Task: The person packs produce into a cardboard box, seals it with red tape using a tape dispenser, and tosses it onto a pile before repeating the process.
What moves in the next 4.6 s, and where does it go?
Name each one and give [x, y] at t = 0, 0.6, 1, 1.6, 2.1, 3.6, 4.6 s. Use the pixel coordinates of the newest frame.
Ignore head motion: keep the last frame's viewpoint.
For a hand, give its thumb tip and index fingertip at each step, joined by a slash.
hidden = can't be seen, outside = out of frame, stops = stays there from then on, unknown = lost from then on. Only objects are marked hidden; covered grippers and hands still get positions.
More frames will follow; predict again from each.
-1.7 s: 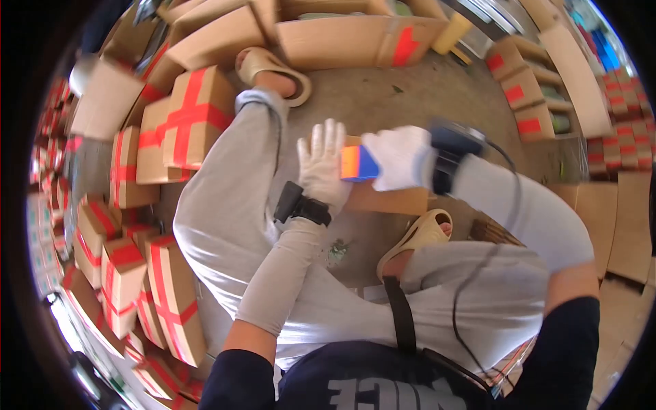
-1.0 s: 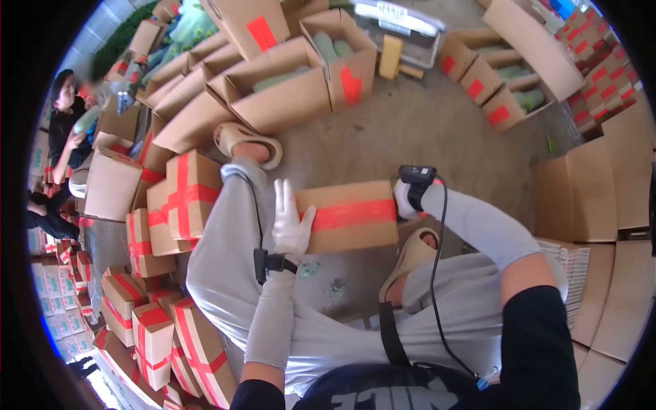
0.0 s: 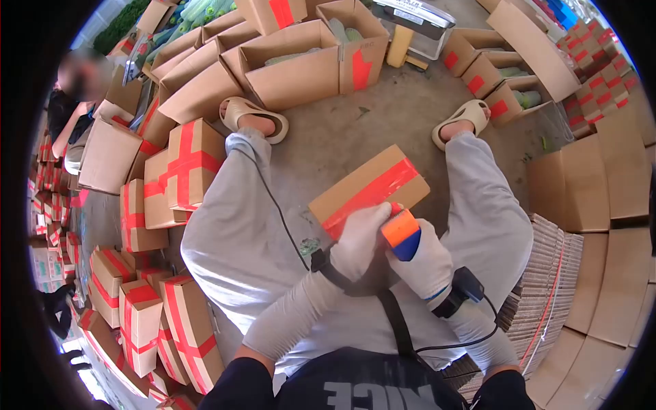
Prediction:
orange and blue tape dispenser with red tape: [402, 234] [394, 216] [358, 172] [359, 155] [374, 198] [460, 116] [362, 129]
cardboard produce box with red tape: [369, 195] [363, 185] [341, 157] [338, 148] [339, 132] [384, 159] hidden
left hand: [384, 200]/[396, 204] [334, 162]/[327, 157] [305, 140]/[304, 142] [314, 143]/[309, 133] [305, 125]/[305, 112] [325, 165]/[346, 159] [233, 119]/[224, 94]
right hand: [391, 250]/[415, 220] [385, 228]/[402, 209] [355, 189]/[373, 169] [347, 161]/[361, 135] [374, 209]/[386, 192] [441, 86]/[455, 70] [343, 154]/[373, 116]

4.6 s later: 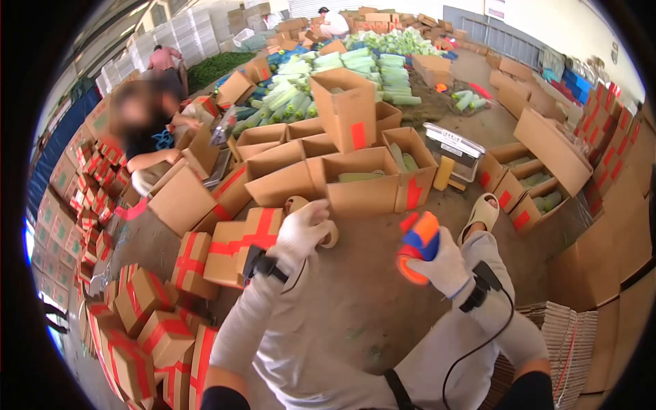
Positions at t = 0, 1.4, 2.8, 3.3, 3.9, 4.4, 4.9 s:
orange and blue tape dispenser with red tape: [418, 246] [425, 276] [406, 271] [398, 277] [386, 278] [378, 277] [445, 290]
cardboard produce box with red tape: [361, 182] [396, 286] [389, 281] [369, 284] [390, 288] stops
left hand: [329, 223]/[323, 202] [382, 302]/[373, 297] [382, 280]/[378, 268] [375, 271]/[385, 265] [350, 280]/[350, 279] [370, 272]/[360, 254] [364, 273]/[352, 256]
right hand: [406, 261]/[425, 237] [424, 284]/[428, 258] [410, 284]/[409, 261] [401, 285]/[401, 266] [396, 286]/[395, 270] [395, 278]/[392, 270] [453, 293]/[449, 280]

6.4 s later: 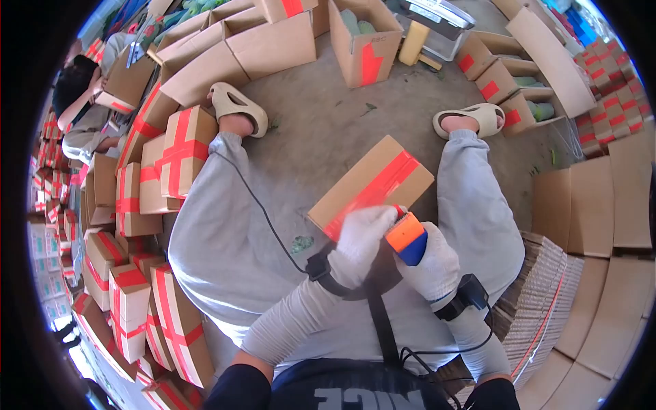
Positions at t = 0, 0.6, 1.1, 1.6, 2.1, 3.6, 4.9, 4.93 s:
orange and blue tape dispenser with red tape: [407, 239] [371, 179] [414, 222] [348, 161] [358, 191] [167, 158] [397, 170] [384, 173]
cardboard produce box with red tape: [371, 191] [341, 171] [374, 189] [338, 160] [328, 155] [201, 394] stops
cardboard produce box with red tape: [364, 43] [364, 43] [364, 43] [364, 43] [364, 43] [364, 43] [342, 188] [340, 192]
left hand: [390, 210]/[398, 210] [310, 151]/[308, 141] [340, 176]/[336, 160] [303, 154]/[301, 139] [285, 139]/[288, 141] [236, 97]/[248, 93] [313, 212]/[311, 202] [324, 218]/[320, 208]
right hand: [402, 251]/[422, 228] [372, 193]/[384, 173] [406, 233]/[422, 214] [354, 186]/[374, 161] [361, 198]/[366, 189] [183, 194]/[174, 118] [398, 186]/[405, 149] [383, 193]/[390, 153]

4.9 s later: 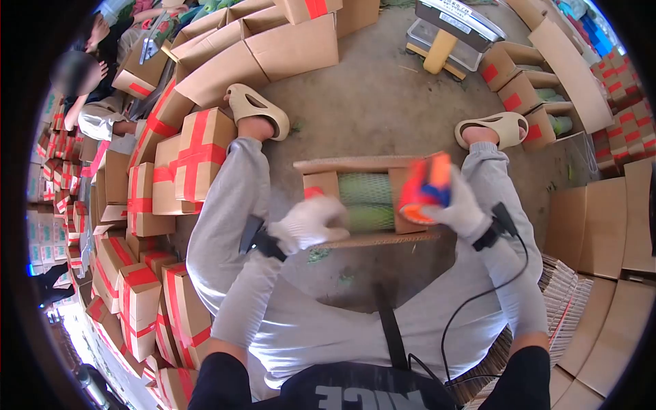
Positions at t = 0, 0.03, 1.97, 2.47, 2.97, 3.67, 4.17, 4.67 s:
orange and blue tape dispenser with red tape: [425, 190] [413, 192] [382, 201] [374, 199] [353, 196] [458, 191] [441, 238] [421, 264]
cardboard produce box with red tape: [366, 202] [364, 206] [351, 209] [366, 201] [363, 204] [380, 197] [371, 209] [386, 222]
left hand: [337, 227]/[335, 217] [348, 234]/[344, 222] [259, 201]/[272, 193] [308, 200]/[305, 197] [352, 191]/[340, 162] [343, 194]/[322, 165] [320, 216]/[329, 212] [406, 241]/[415, 236]
right hand: [425, 207]/[434, 168] [410, 213]/[419, 171] [403, 215]/[397, 188] [386, 210]/[381, 184] [378, 209]/[373, 185] [431, 204]/[428, 194] [434, 235]/[443, 218] [412, 270]/[433, 246]

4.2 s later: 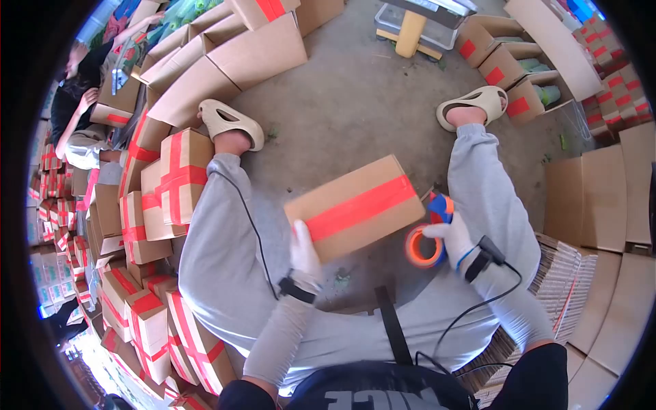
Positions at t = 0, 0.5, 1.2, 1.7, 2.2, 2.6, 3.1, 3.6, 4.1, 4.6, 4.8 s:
orange and blue tape dispenser with red tape: [430, 231] [406, 267] [307, 170] [362, 191] [374, 222] [354, 205] [360, 83] [40, 218] [473, 161] [480, 157] [474, 187]
cardboard produce box with red tape: [355, 209] [364, 228] [325, 179] [334, 181] [311, 161] [310, 169] [322, 159] [120, 276] hidden hidden hidden
cardboard produce box with red tape: [265, 12] [265, 12] [265, 12] [265, 12] [265, 12] [265, 12] [265, 12] [265, 12] outside [276, 71] [353, 202]
left hand: [303, 225]/[313, 218] [386, 246]/[398, 237] [290, 175]/[287, 156] [289, 171]/[287, 151] [268, 154]/[268, 146] [238, 160]/[234, 155] [268, 187]/[261, 180] [140, 290]/[135, 262] outside [256, 142]/[250, 134] [287, 256]/[284, 250]
right hand: [422, 229]/[431, 209] [399, 273]/[417, 247] [323, 187]/[333, 165] [361, 209]/[376, 183] [378, 236]/[390, 219] [346, 203]/[353, 198] [347, 102]/[356, 88] [68, 297]/[45, 251] [456, 168]/[474, 126] [474, 167]/[492, 132] [468, 195]/[488, 160]

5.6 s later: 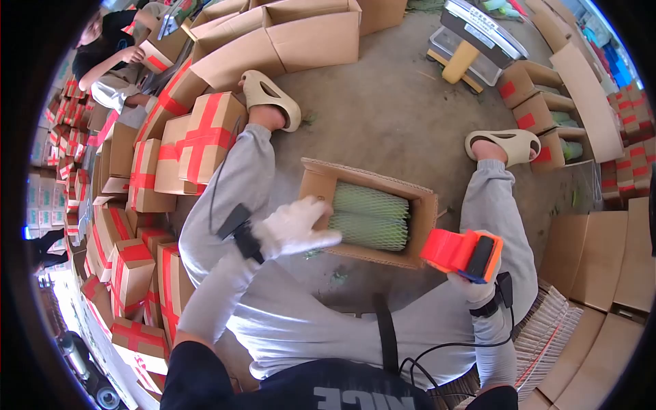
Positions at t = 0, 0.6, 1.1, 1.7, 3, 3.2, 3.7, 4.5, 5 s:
orange and blue tape dispenser with red tape: [464, 254] [432, 239] [365, 217] [370, 224] [425, 234] [427, 239] [432, 251] [441, 252] [354, 187]
cardboard produce box with red tape: [367, 214] [361, 207] [349, 216] [328, 222] [363, 215] [361, 216] [364, 219] [397, 220] [344, 182]
left hand: [338, 241]/[328, 220] [349, 204]/[345, 170] [336, 235]/[331, 206] [273, 189]/[288, 191] [347, 203]/[337, 171] [346, 204]/[332, 169] [320, 221]/[314, 208] [358, 180]/[362, 179] [314, 181]/[310, 162]
right hand: [442, 264]/[477, 216] [417, 256]/[442, 212] [367, 233]/[374, 194] [373, 240]/[373, 207] [441, 240]/[441, 234] [432, 237]/[434, 237] [429, 253]/[441, 242] [448, 264]/[454, 244] [373, 210]/[381, 193]

